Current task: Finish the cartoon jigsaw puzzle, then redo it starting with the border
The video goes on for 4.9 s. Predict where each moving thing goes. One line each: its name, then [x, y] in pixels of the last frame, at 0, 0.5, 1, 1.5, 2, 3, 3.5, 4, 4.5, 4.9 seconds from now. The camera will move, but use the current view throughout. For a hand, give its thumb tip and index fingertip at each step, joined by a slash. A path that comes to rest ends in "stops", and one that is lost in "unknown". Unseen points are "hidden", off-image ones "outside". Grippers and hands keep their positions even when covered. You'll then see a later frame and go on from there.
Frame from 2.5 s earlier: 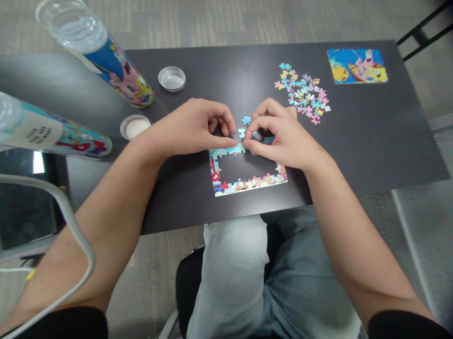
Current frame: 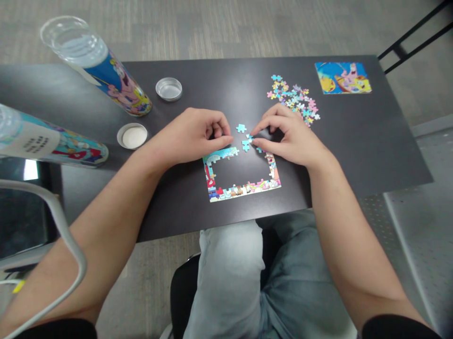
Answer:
turquoise edge puzzle piece: [241, 128] [241, 128] [240, 133] [244, 137] stops
turquoise edge puzzle piece: [246, 145] [244, 142] [250, 136] [251, 136] [255, 132] stops
turquoise edge puzzle piece: [250, 137] hidden hidden hidden [253, 143] [253, 149] stops
left hand: [233, 145]/[226, 143] [235, 132]/[236, 122] [239, 139]/[236, 130] [241, 144]/[238, 137] [243, 145]/[240, 139] [246, 145]/[240, 141] [246, 145]/[239, 141] [253, 153]/[253, 142] [253, 150]/[253, 142] [246, 148]/[243, 140]
right hand: [249, 144]/[251, 137] [244, 148]/[243, 140] [247, 143]/[246, 136] [244, 143]/[245, 136] [253, 144]/[257, 143] [251, 151]/[256, 145] [253, 154]/[253, 145] [260, 150]/[265, 146] [259, 149]/[263, 147] [258, 148]/[258, 147]

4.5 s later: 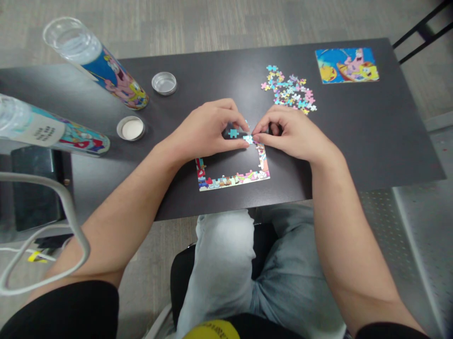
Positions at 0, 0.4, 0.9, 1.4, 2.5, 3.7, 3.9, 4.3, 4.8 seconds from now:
turquoise edge puzzle piece: [234, 134] [234, 132] [239, 139] [242, 142] [240, 141] [240, 141] [238, 142] stops
turquoise edge puzzle piece: [245, 124] [245, 124] [245, 124] [245, 124] [245, 124] [229, 143] stops
left hand: [245, 142]/[245, 135] [237, 140]/[235, 133] [242, 147]/[238, 139] [249, 143]/[241, 139] [227, 151]/[223, 138] [231, 150]/[227, 143] [235, 143]/[228, 140] [229, 147]/[225, 141] [230, 148]/[223, 142]
right hand: [251, 142]/[255, 140] [250, 141]/[250, 140] [248, 143]/[250, 139] [245, 144]/[250, 139] [242, 133]/[246, 127] [243, 134]/[239, 134] [240, 144]/[241, 140] [238, 145]/[234, 141] [239, 146]/[233, 142]

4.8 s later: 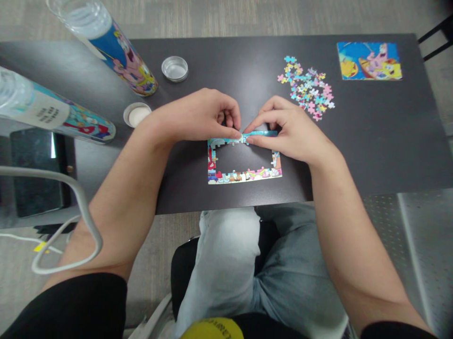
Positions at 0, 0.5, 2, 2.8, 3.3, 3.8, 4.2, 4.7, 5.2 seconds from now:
pile of loose puzzle pieces: [307, 87] [307, 87] [307, 87] [307, 87] [307, 87] [307, 87] [295, 91] [293, 95] [286, 101]
left hand: [241, 142]/[233, 135] [240, 141]/[234, 135] [247, 137]/[235, 127] [240, 82]/[229, 84] [241, 80]/[228, 90] [243, 80]/[230, 92] [243, 80]/[230, 92] [241, 82]/[234, 92] [245, 80]/[232, 91]
right hand: [250, 141]/[244, 136] [248, 139]/[246, 132] [253, 137]/[257, 132] [331, 91]/[330, 92] [433, 102]/[445, 65] unknown

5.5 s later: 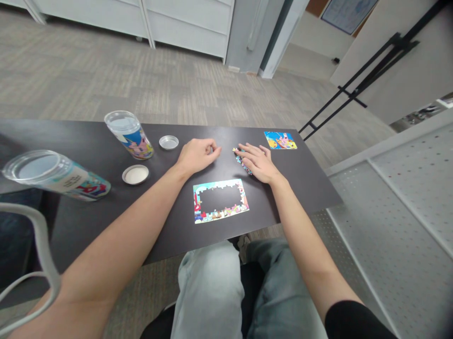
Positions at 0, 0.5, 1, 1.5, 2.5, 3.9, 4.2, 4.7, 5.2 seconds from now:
right hand: [242, 159]/[233, 154] [236, 157]/[234, 155] [234, 160]/[234, 157] [235, 164]/[235, 160] [262, 165]/[261, 165] [260, 181]/[263, 178] [261, 182]/[264, 177] [269, 172]/[268, 167] [263, 173]/[267, 166]

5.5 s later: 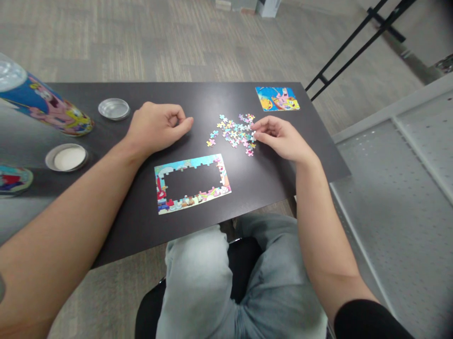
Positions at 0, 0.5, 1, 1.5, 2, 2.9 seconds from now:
whitish puzzle piece: [253, 135] [220, 174] [218, 182] [218, 181] [219, 180] [251, 145]
right hand: [249, 140]/[254, 132] [217, 182]/[222, 175] [216, 189]/[219, 184] [216, 187]/[221, 178] [217, 188]/[222, 179] [249, 153]/[254, 144]

